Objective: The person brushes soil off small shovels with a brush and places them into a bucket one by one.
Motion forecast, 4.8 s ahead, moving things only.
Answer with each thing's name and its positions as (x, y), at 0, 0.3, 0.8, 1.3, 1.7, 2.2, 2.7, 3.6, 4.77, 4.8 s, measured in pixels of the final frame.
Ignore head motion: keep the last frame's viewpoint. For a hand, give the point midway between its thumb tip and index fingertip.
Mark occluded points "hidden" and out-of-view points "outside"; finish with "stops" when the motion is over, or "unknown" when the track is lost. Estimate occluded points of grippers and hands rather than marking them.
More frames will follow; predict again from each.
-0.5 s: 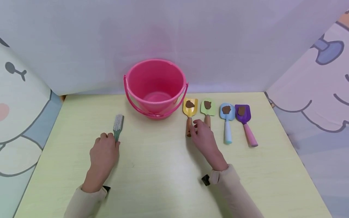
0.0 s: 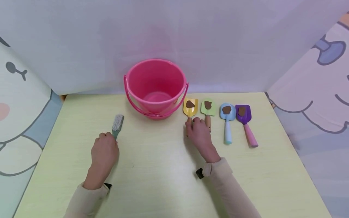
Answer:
green brush with white bristles: (116, 133) (115, 133) (115, 133) (114, 132) (116, 132) (113, 132) (113, 130) (117, 132) (128, 137) (128, 137)
yellow shovel with wooden handle: (190, 115) (190, 115) (190, 116) (192, 116) (192, 116) (192, 113) (195, 113) (205, 123) (191, 136) (190, 136)
left hand: (109, 144) (108, 144) (107, 144) (107, 144) (106, 143) (103, 145) (101, 143) (108, 139) (119, 142) (120, 142)
right hand: (190, 124) (189, 126) (192, 124) (195, 122) (194, 122) (197, 118) (203, 120) (218, 129) (200, 141) (200, 141)

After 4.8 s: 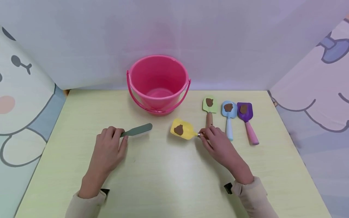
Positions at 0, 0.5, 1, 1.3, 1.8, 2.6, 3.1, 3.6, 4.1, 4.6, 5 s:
green brush with white bristles: (130, 133) (140, 134) (150, 137) (153, 138) (155, 139) (152, 138) (156, 139) stops
yellow shovel with wooden handle: (191, 133) (187, 135) (181, 135) (180, 135) (181, 136) stops
left hand: (122, 137) (133, 139) (142, 142) (147, 144) (151, 145) (147, 143) (151, 144) (150, 142) (153, 144) stops
right hand: (201, 137) (196, 138) (190, 139) (189, 139) (189, 139) (190, 140) (190, 139) (192, 139) stops

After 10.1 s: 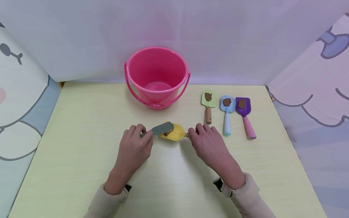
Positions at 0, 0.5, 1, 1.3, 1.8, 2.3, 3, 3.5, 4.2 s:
green brush with white bristles: (154, 131) (156, 132) (154, 131) (149, 129) (153, 130) (147, 128) (152, 131) stops
left hand: (149, 139) (150, 140) (148, 139) (143, 137) (148, 138) (142, 135) (147, 138) stops

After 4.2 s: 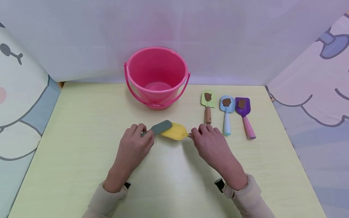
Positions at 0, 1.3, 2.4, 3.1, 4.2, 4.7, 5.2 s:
green brush with white bristles: (154, 130) (150, 127) (155, 131) (165, 135) (165, 135) (162, 132) (156, 132)
left hand: (149, 137) (144, 135) (150, 138) (160, 142) (160, 144) (157, 138) (150, 139)

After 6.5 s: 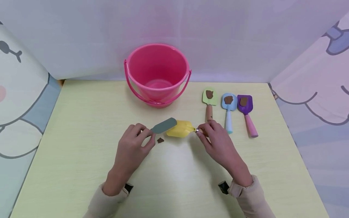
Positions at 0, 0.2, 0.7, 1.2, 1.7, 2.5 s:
green brush with white bristles: (156, 129) (162, 131) (167, 132) (158, 132) (148, 133) (140, 137)
yellow shovel with wooden handle: (190, 129) (189, 130) (188, 131) (191, 130) (205, 113) (179, 64)
left hand: (152, 137) (158, 137) (161, 140) (153, 138) (142, 142) (133, 147)
right hand: (198, 133) (197, 134) (196, 134) (199, 133) (215, 116) (188, 65)

